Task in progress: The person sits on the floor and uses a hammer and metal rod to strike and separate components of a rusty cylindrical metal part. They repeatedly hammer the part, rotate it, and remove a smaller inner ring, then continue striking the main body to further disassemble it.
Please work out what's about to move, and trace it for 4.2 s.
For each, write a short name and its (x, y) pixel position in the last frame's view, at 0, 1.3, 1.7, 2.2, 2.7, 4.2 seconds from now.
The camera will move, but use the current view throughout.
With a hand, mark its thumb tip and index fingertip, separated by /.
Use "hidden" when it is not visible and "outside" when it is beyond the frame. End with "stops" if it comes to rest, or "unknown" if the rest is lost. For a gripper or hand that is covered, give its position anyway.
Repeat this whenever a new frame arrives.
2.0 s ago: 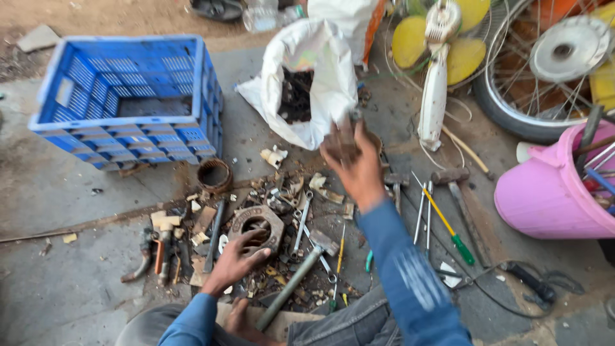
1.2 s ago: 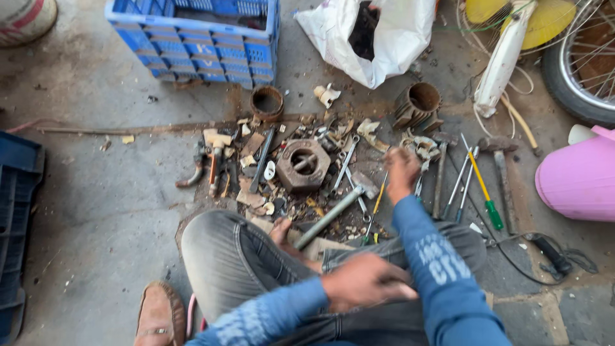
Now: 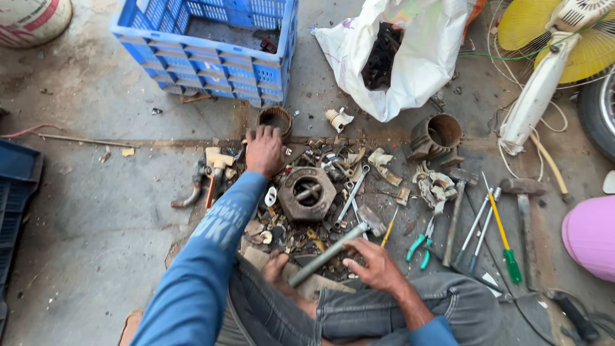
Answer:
rusty cylindrical stator ring: (275, 122) (336, 245) (336, 257) (331, 261) (323, 257) (316, 250)
left hand: (285, 150)/(277, 134) (308, 314)/(315, 295) outside/(290, 250) outside/(290, 248) (288, 342)/(294, 243) (301, 322)/(272, 246)
right hand: (346, 262)/(345, 245) (316, 332)/(361, 244) (356, 320)/(317, 248) (348, 310)/(305, 249) (334, 304)/(302, 249) (345, 271)/(312, 270)

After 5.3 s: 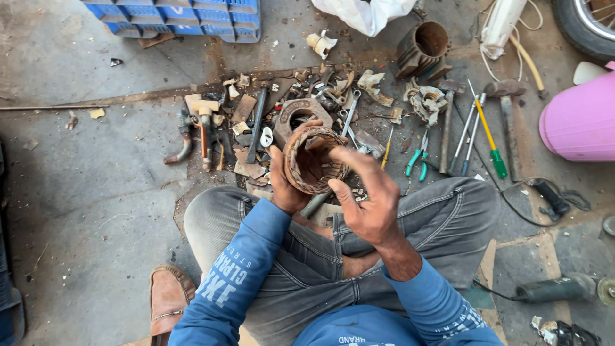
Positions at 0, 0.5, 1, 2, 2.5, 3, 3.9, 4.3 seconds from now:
left hand: (268, 146)/(318, 121) (264, 139)/(318, 123) (266, 139)/(316, 124) (267, 138)/(313, 129) (270, 137)/(314, 130) (267, 141)/(313, 132) (285, 165)/(323, 133) (277, 150)/(316, 132)
right hand: (327, 184)/(341, 152) (301, 199)/(337, 135) (304, 195)/(336, 132) (301, 190)/(332, 133) (304, 187)/(334, 133) (296, 198)/(334, 138) (307, 206)/(346, 155) (306, 202)/(342, 143)

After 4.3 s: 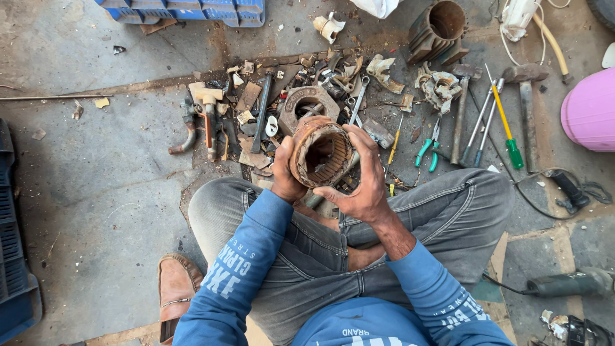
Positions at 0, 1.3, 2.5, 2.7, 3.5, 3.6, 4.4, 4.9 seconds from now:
rusty cylindrical stator ring: (321, 153) (316, 136) (335, 128) (337, 127) (329, 131) (330, 132) (325, 129) (300, 115)
left hand: (283, 138)/(324, 119) (292, 131)/(308, 109) (342, 155)/(311, 98) (359, 162)/(306, 96) (352, 156)/(306, 99) (353, 155)/(303, 100) (353, 157)/(289, 97) (321, 136)/(287, 95)
right hand: (313, 193)/(351, 131) (327, 156)/(330, 155) (362, 143)/(356, 136) (369, 140)/(360, 134) (356, 140)/(345, 134) (353, 142)/(344, 134) (351, 143)/(344, 135) (396, 116)/(389, 110)

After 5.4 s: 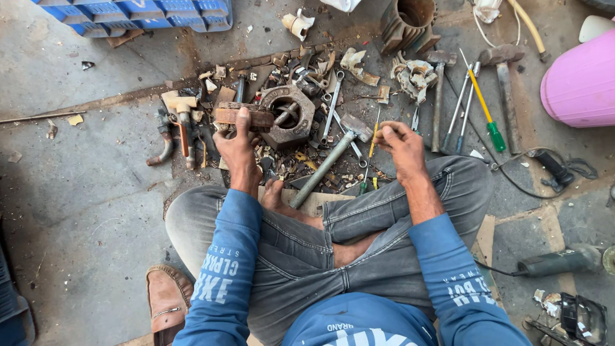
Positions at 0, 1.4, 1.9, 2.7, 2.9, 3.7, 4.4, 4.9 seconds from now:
rusty cylindrical stator ring: (243, 117) (231, 115) (229, 114) (231, 109) (231, 108) (233, 112) (233, 112) (222, 112)
curved dark metal strip: hidden hidden (333, 62) (270, 22) stops
left hand: (244, 114)/(232, 122) (226, 109)/(221, 121) (221, 108)/(222, 118) (226, 105)/(224, 123) (227, 104)/(224, 122) (226, 107)/(225, 122) (223, 109)/(225, 124) (212, 108)/(223, 120)
right hand: (386, 129)/(382, 125) (313, 147)/(322, 140) (322, 69)/(326, 62) (308, 89)/(309, 72) (307, 83)/(310, 69) (396, 1)/outside (320, 140)/(321, 131) (307, 117)/(307, 110)

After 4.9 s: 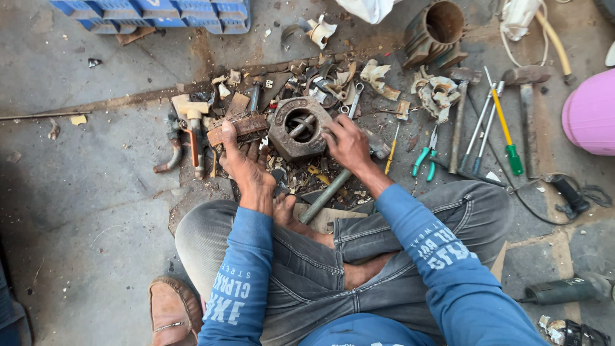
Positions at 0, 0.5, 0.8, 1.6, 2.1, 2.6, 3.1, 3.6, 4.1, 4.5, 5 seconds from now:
right hand: (324, 136)/(324, 128) (317, 116)/(313, 113) (319, 98)/(318, 90) (291, 114)/(297, 117) (313, 116)/(323, 117) (393, 104)/(399, 100) (345, 117)/(336, 112) (303, 110)/(296, 106) (308, 131)/(294, 123) (299, 136)/(288, 129) (301, 139)/(292, 129)

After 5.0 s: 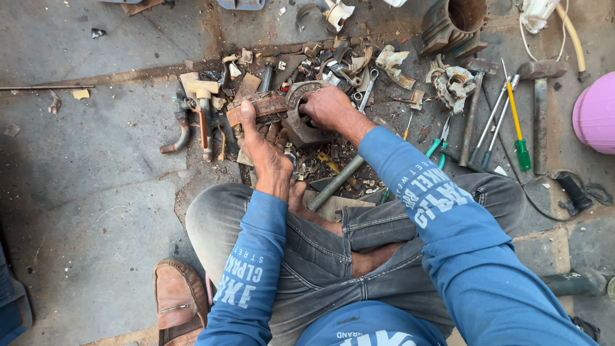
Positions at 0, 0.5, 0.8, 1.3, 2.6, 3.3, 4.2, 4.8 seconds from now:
right hand: (314, 122)/(306, 112) (312, 123)/(300, 113) (316, 117)/(306, 100) (322, 122)/(335, 123) (388, 97)/(389, 88) (344, 113)/(344, 104) (316, 117)/(321, 112) (338, 125)/(338, 120)

